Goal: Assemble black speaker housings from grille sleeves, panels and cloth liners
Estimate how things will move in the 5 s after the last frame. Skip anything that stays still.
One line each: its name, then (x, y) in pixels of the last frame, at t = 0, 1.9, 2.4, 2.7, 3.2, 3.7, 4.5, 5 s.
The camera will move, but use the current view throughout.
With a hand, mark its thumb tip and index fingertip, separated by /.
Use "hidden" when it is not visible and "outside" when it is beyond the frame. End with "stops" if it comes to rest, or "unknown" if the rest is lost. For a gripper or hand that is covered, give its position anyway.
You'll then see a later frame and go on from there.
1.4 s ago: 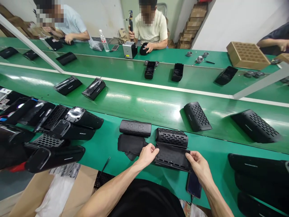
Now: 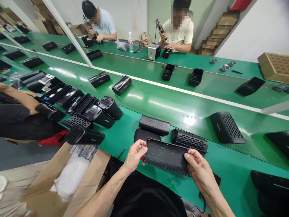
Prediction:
black cloth liner: (166, 156) hidden (127, 149) (165, 153) hidden hidden hidden hidden
black perforated grille panel: (166, 157) hidden (132, 148) (166, 151) (179, 156) (178, 148) (205, 132) (251, 151)
black speaker body: hidden (121, 136) (140, 140) (159, 144) (205, 154) (193, 146) (195, 143) (240, 170)
right hand: (185, 152)/(188, 152) (125, 133)/(123, 123) unknown

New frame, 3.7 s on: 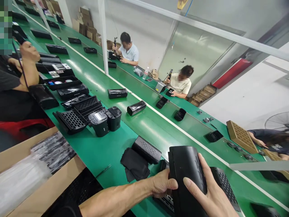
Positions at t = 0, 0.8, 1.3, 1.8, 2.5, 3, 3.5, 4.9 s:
black perforated grille panel: (173, 181) (196, 171) (215, 185) (207, 167) (188, 166) (181, 167) (171, 185) (175, 178)
black speaker body: (189, 182) (190, 178) (206, 191) (202, 189) (181, 179) (174, 179) (169, 188) (172, 181)
left hand: (178, 186)/(193, 176) (189, 175)/(192, 159) (187, 173)/(205, 138) (172, 163)/(183, 154) (174, 172)/(173, 146) (172, 166)/(172, 146) (167, 156)/(165, 164) (181, 162)/(174, 147)

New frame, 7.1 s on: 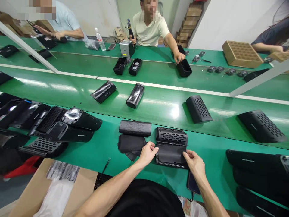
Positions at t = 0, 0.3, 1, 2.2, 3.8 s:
black cloth liner: (171, 154) (171, 152) (168, 156) (168, 156) (108, 123)
black perforated grille panel: (171, 159) (171, 159) (167, 155) (167, 156) (116, 128)
black speaker body: (135, 95) (135, 95) (135, 95) (135, 95) (150, 91)
left hand: (157, 148)/(155, 147) (157, 147)/(155, 146) (153, 145)/(150, 146) (147, 146)/(149, 142) (99, 130)/(122, 122)
right hand: (184, 152)/(185, 153) (183, 152)/(185, 154) (184, 152)/(187, 161) (188, 157)/(189, 159) (153, 90)/(154, 94)

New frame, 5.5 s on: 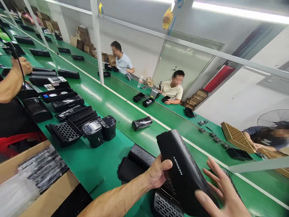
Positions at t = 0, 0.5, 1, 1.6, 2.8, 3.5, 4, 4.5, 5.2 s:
black perforated grille panel: (192, 166) (222, 177) (209, 161) hidden (189, 194) (195, 189) (196, 157) (203, 167) (203, 167)
black speaker body: (186, 172) (215, 187) (208, 177) (195, 182) (192, 197) (199, 189) (197, 157) (205, 168) (205, 168)
black cloth liner: (129, 171) (129, 171) (129, 171) (129, 171) (129, 171) (129, 171) (129, 171) (136, 176) (170, 203)
left hand: (172, 163)/(179, 153) (175, 167)/(179, 128) (168, 164)/(170, 139) (178, 184)/(173, 149) unknown

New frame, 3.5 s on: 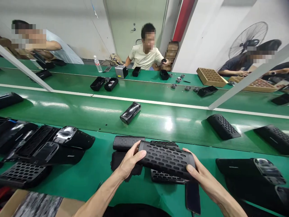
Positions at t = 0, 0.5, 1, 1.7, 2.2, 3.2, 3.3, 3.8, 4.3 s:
black perforated grille panel: (166, 159) (172, 117) (188, 130) stops
black speaker body: (166, 162) (172, 119) (180, 127) stops
black cloth liner: (123, 163) (123, 163) (130, 163) (164, 168) (166, 169) (164, 171) (163, 172) (163, 174) (163, 170)
black perforated grille panel: (167, 177) (167, 177) (167, 177) (167, 177) (167, 177) (164, 172) (163, 172) (163, 174) (163, 171)
left hand: (144, 151)/(143, 140) (128, 153)/(129, 156) (130, 162)/(130, 165) (148, 168)/(148, 172) (153, 167)/(150, 172) (148, 166)/(143, 166) (147, 165)/(142, 166) (145, 167)/(142, 165) (144, 165)/(142, 163)
right hand: (188, 162)/(183, 149) (178, 122)/(179, 124) (185, 131)/(188, 132) (171, 167)/(179, 174) (178, 168)/(181, 171) (178, 165)/(180, 167) (178, 166)/(180, 168) (183, 170)/(182, 165) (182, 168)/(181, 163)

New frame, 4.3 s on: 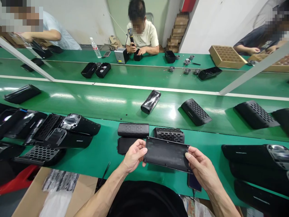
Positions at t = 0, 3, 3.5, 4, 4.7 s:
black perforated grille panel: (167, 154) (151, 125) (159, 129) (161, 128) (153, 135)
black speaker body: (151, 101) (152, 134) (165, 134) (166, 135) (151, 137)
left hand: (148, 149)/(146, 147) (120, 150)/(146, 123) (115, 135)/(130, 103) (120, 137)/(122, 97) (160, 157)/(144, 116)
right hand: (186, 152)/(186, 148) (158, 144)/(161, 111) unknown

